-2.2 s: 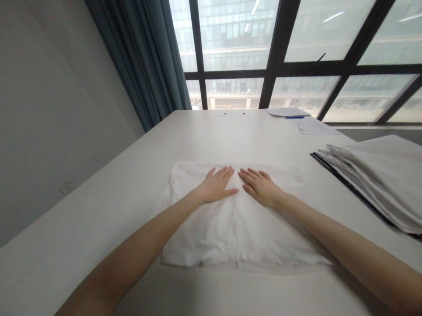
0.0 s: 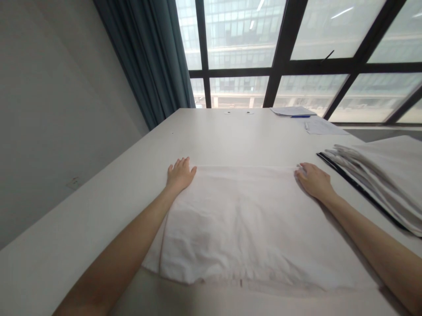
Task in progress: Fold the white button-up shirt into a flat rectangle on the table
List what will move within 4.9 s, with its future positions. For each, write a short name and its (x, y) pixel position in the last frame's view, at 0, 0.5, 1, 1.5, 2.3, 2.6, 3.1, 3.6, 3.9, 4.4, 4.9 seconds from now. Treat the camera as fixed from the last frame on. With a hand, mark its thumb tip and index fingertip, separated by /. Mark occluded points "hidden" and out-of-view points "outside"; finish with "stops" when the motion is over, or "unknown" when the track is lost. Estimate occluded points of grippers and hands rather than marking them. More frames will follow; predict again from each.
left hand: (194, 167)/(188, 158) (185, 165)/(181, 163) (184, 165)/(184, 165) (183, 163)/(184, 162) (177, 165)/(185, 160) (177, 166)/(186, 161) (180, 166)/(187, 162) (179, 166)/(187, 163) (178, 168)/(187, 163) (177, 169)/(188, 163) (196, 168)/(202, 165)
right hand: (297, 170)/(299, 166) (299, 170)/(302, 164) (301, 166)/(300, 161) (303, 164)/(302, 165) (304, 163)/(303, 167) (302, 164)/(303, 167) (296, 167)/(300, 166) (299, 166)/(300, 166) (300, 167)/(301, 164) (305, 170)/(299, 162) (270, 185)/(259, 175)

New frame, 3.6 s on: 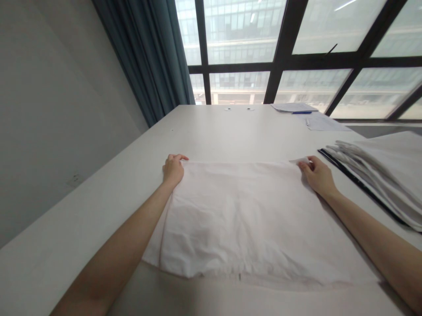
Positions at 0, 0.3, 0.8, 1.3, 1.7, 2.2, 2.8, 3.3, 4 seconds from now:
white button-up shirt: (241, 215) (241, 215) (241, 215) (241, 217) (241, 216) (241, 216) (241, 216) (242, 215) (244, 201)
left hand: (179, 163)/(187, 160) (178, 164)/(187, 160) (177, 166)/(187, 160) (196, 165)/(202, 162) (226, 182)/(227, 169) (227, 184)/(229, 171) (227, 185)/(231, 172) (227, 184)/(231, 170) (228, 176)/(231, 164)
right hand: (299, 162)/(301, 163) (301, 164)/(301, 160) (306, 166)/(300, 159) (271, 181)/(260, 172) (267, 182)/(260, 171) (272, 178)/(266, 167) (283, 173)/(279, 164) (283, 176)/(279, 164) (245, 239)/(222, 228)

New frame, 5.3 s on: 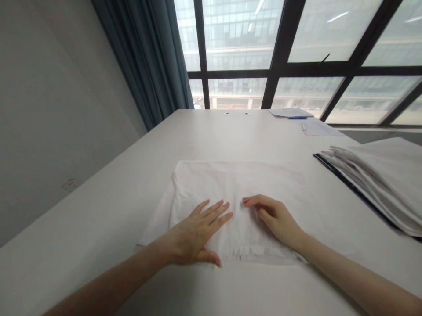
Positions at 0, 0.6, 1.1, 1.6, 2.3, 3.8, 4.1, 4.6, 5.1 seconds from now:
white button-up shirt: (240, 206) (241, 207) (241, 206) (242, 206) (241, 207) (271, 225) (243, 223) (244, 221) (245, 220)
left hand: (222, 269)/(234, 216) (221, 283)/(242, 238) (223, 279)/(243, 243) (205, 208)/(215, 200) (194, 198)/(198, 188) (210, 238)/(221, 213) (201, 203)/(212, 198) (206, 181)/(206, 171) (208, 187)/(209, 166)
right hand: (259, 211)/(245, 208) (260, 204)/(254, 187) (281, 185)/(277, 174) (298, 178)/(300, 167) (297, 178)/(295, 175) (271, 161)/(266, 167) (212, 199)/(214, 202) (229, 260)/(212, 246) (237, 275)/(230, 279)

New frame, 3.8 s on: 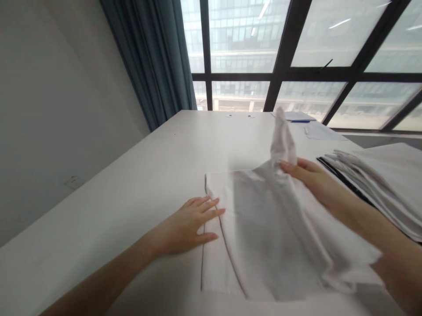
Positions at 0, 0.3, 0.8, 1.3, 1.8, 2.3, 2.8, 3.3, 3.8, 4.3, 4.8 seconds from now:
white button-up shirt: (277, 224) (249, 222) (250, 220) (250, 220) (250, 220) (249, 220) (242, 186) (243, 178) stops
left hand: (216, 236)/(226, 212) (208, 202)/(217, 198) (213, 181)/(211, 171) (213, 187)/(214, 166) (211, 183)/(214, 167) (208, 178)/(215, 165) (199, 179)/(203, 164) (199, 196)/(199, 183) (198, 183)/(197, 182) (210, 197)/(212, 194) (207, 192)/(207, 192)
right hand: (278, 163)/(272, 169) (219, 198)/(220, 202) (236, 257)/(219, 244) (243, 272)/(236, 276) (240, 290)/(239, 301) (239, 294)/(224, 300) (278, 215)/(256, 222) (295, 192)/(273, 189) (282, 195)/(274, 193) (288, 184)/(289, 187) (280, 193)/(280, 187)

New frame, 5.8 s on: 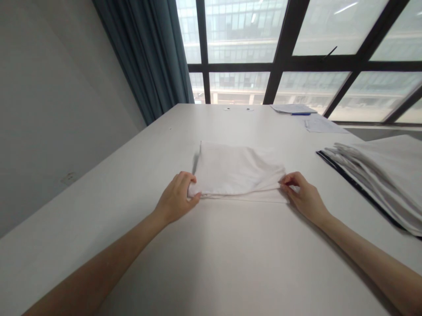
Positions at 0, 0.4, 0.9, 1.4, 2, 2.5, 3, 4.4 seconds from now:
left hand: (197, 192)/(196, 185) (192, 193)/(196, 186) (192, 189)/(200, 183) (195, 191)/(200, 182) (193, 189)/(203, 177) (196, 184)/(202, 181) (195, 186)/(202, 182) (205, 195)/(203, 198)
right hand: (283, 185)/(285, 184) (282, 187)/(282, 185) (284, 182)/(288, 186) (289, 182)/(291, 173) (284, 184)/(282, 183) (285, 182)/(284, 181) (283, 184)/(283, 179) (279, 199)/(275, 201)

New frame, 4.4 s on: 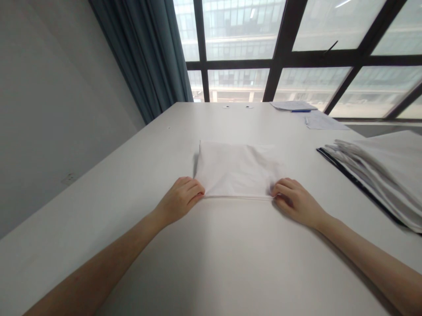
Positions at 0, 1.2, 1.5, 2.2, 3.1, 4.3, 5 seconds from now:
white button-up shirt: (239, 170) (238, 171) (238, 170) (237, 170) (236, 176) (238, 189) (238, 191)
left hand: (203, 194)/(202, 197) (196, 189)/(196, 186) (203, 195)/(198, 193) (193, 190)/(190, 194) (198, 196)/(198, 200) (204, 211)/(208, 215) (210, 226)/(220, 193)
right hand: (278, 198)/(275, 200) (278, 201)/(272, 198) (285, 203)/(275, 196) (279, 202)/(275, 202) (276, 202)/(279, 205) (276, 222)/(283, 228) (260, 221)/(241, 214)

